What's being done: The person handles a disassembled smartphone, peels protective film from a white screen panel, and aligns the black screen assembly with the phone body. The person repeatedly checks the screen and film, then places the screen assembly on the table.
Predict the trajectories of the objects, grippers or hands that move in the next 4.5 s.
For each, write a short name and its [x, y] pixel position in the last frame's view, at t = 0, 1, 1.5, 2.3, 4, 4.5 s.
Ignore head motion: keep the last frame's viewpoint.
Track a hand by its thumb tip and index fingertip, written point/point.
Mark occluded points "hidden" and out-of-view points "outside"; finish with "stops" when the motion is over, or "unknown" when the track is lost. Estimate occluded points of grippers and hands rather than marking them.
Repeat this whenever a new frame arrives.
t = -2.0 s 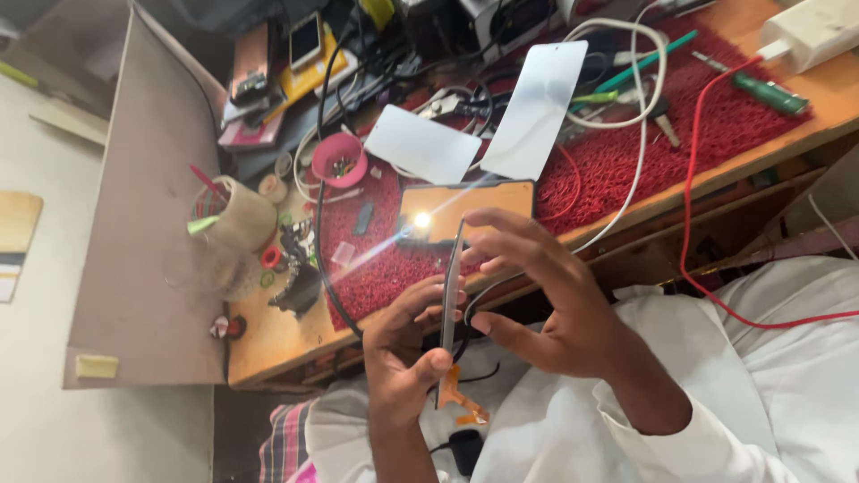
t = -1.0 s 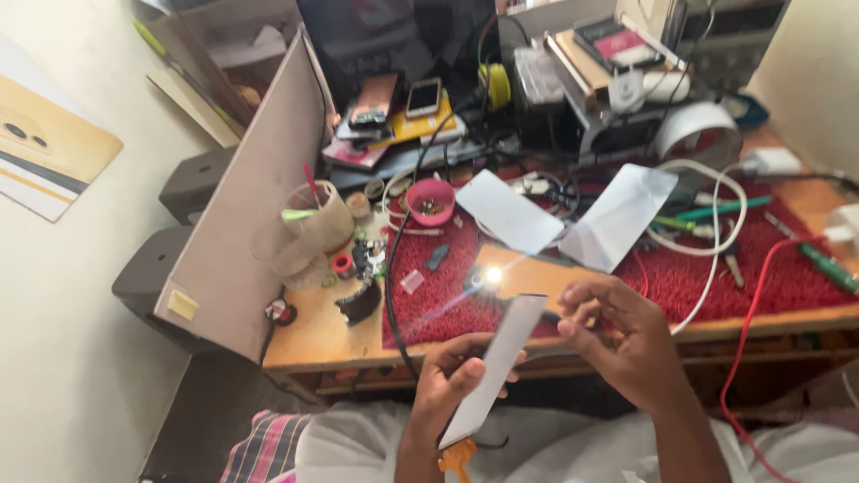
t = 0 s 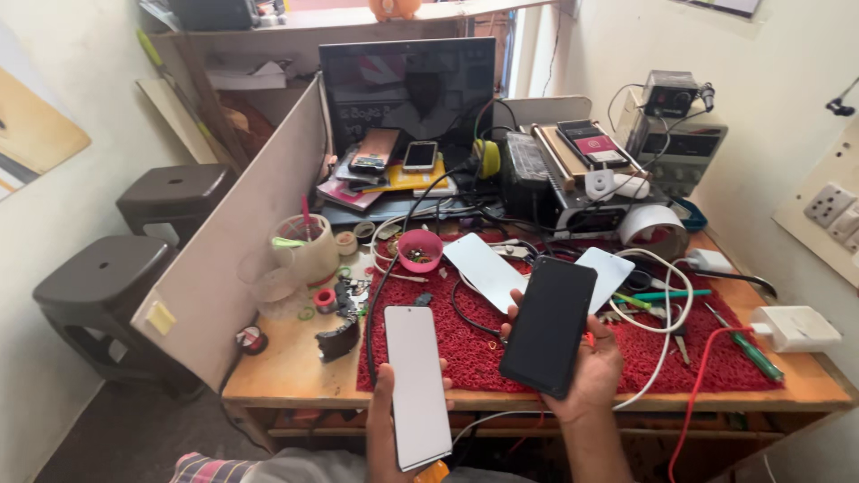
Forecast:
phone screen panel with white backing: [417, 385] [420, 382] [421, 383] [416, 382] [432, 343] [434, 334]
orange-backed smartphone: [548, 325] [544, 312] [545, 320] [558, 353] hidden hidden
left hand: [381, 368]/[425, 353] [384, 365]/[425, 352] [385, 364]/[425, 352] [379, 363]/[422, 347] [380, 322]/[440, 303] [390, 319]/[451, 306]
right hand: [596, 313]/[540, 281] [560, 350]/[541, 291] [592, 322]/[542, 296] [612, 370]/[538, 318] unknown

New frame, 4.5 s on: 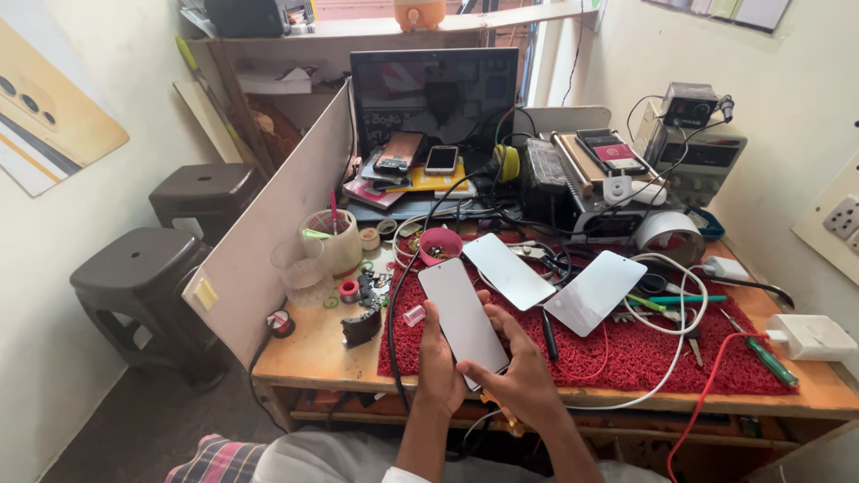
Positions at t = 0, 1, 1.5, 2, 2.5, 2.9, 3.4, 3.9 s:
phone screen panel with white backing: [463, 319] [470, 320] [468, 327] [463, 326] [462, 324] [471, 304] [463, 309] [454, 308]
left hand: [424, 302]/[480, 295] [428, 308]/[484, 296] [425, 309]/[475, 295] [417, 309]/[465, 290] [417, 306]/[469, 288] [428, 278]/[488, 276] [417, 288]/[477, 278] [410, 291]/[455, 270]
right hand: [455, 369]/[485, 305] [462, 367]/[497, 308] [528, 367]/[520, 349] [521, 369]/[527, 361] [528, 363]/[534, 368] [519, 373]/[536, 370] [512, 374]/[529, 370] [502, 377]/[517, 377]

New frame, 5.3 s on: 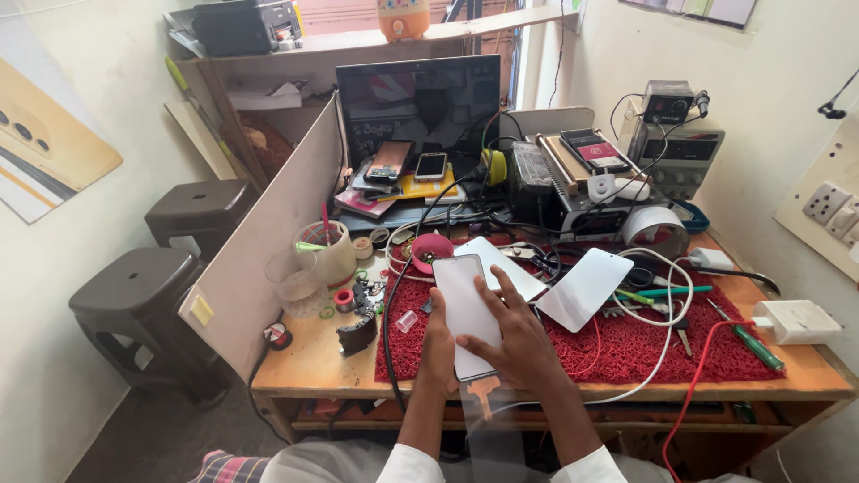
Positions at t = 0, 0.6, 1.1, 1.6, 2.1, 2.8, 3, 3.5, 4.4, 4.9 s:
left hand: [429, 290]/[472, 283] [435, 288]/[474, 286] [431, 287]/[478, 289] [427, 286]/[487, 288] [443, 291]/[484, 291] [440, 293]/[493, 298] [440, 294]/[491, 299] [440, 297]/[490, 300] [441, 295]/[501, 310] [441, 296]/[502, 313]
right hand: [457, 342]/[479, 279] [500, 349]/[488, 347] [513, 355]/[505, 354] [485, 333]/[498, 281] [501, 315]/[500, 283] [502, 289]/[496, 286] [499, 292]/[493, 286] [491, 280]/[497, 262] [495, 277]/[502, 270] [497, 274]/[501, 263]

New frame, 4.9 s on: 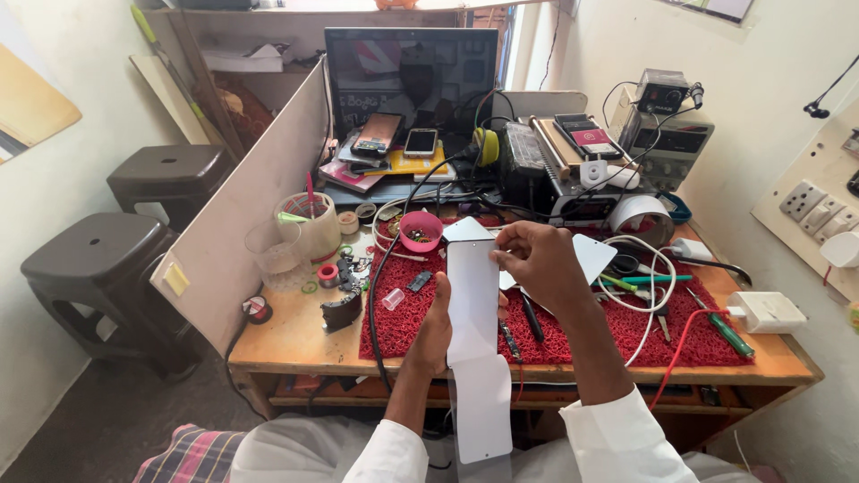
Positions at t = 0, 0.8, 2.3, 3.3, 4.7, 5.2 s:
phone screen panel with white backing: [472, 299] [474, 302] [587, 454] [568, 456] [575, 449] [583, 446]
left hand: [437, 274]/[496, 294] [441, 275]/[498, 298] [538, 429]/[568, 462] [540, 420]/[602, 425] [539, 439]/[613, 416] [536, 459]/[604, 421]
right hand: [493, 255]/[498, 244] [497, 250]/[502, 247] [621, 443]/[636, 408] [614, 433]/[619, 412] [621, 449]/[644, 411] [628, 455]/[654, 417]

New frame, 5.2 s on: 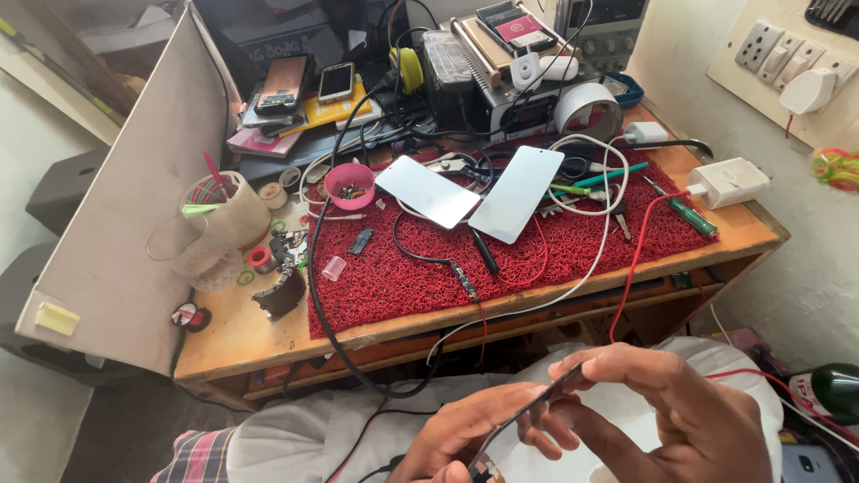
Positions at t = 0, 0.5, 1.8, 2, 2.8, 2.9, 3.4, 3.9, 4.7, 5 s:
phone screen panel with white backing: [517, 420] [537, 431] [544, 427] [544, 421] [535, 416] [535, 415] [525, 410] [523, 407] [523, 414] [518, 414]
left hand: [447, 464]/[540, 383] [494, 481]/[549, 400] [488, 463]/[562, 401] [489, 449]/[560, 398] [487, 446]/[556, 394] [486, 445]/[557, 394] [471, 414]/[554, 378] [472, 402]/[554, 374] [475, 402]/[559, 386] [471, 397]/[560, 385]
right hand: [573, 412]/[595, 366] [580, 419]/[604, 376] [577, 416]/[621, 390] [575, 410]/[624, 387] [575, 403]/[618, 385] [575, 403]/[617, 386] [563, 381]/[583, 341] [562, 376]/[584, 344] [559, 383]/[589, 365] [561, 381]/[589, 367]

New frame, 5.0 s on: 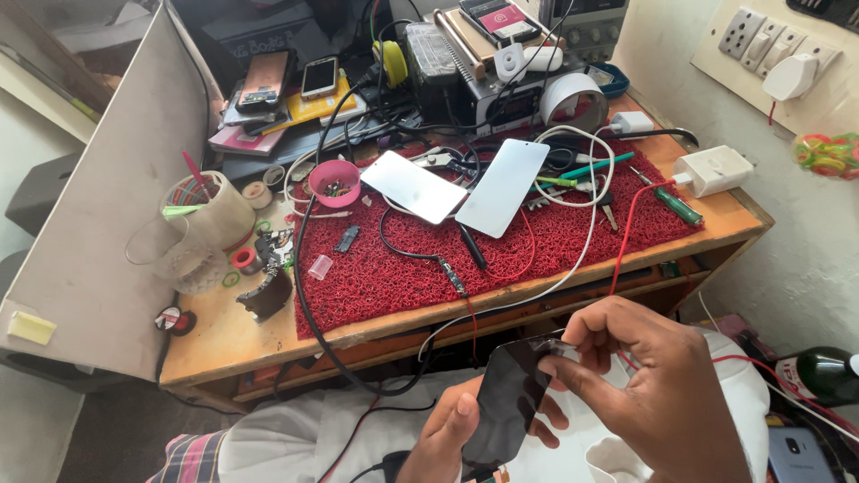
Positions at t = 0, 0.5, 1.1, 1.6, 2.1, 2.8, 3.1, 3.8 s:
left hand: [458, 391]/[549, 375] [448, 381]/[544, 366] [445, 379]/[540, 361] [427, 394]/[539, 362] [439, 411]/[533, 360] [437, 397]/[524, 361] [440, 400]/[520, 364] [450, 392]/[522, 366]
right hand: [550, 370]/[577, 356] [562, 357]/[562, 342] [556, 347]/[559, 335] [558, 387]/[577, 314] [535, 380]/[556, 328] [504, 382]/[526, 310] [502, 381]/[528, 311] [507, 376]/[539, 319]

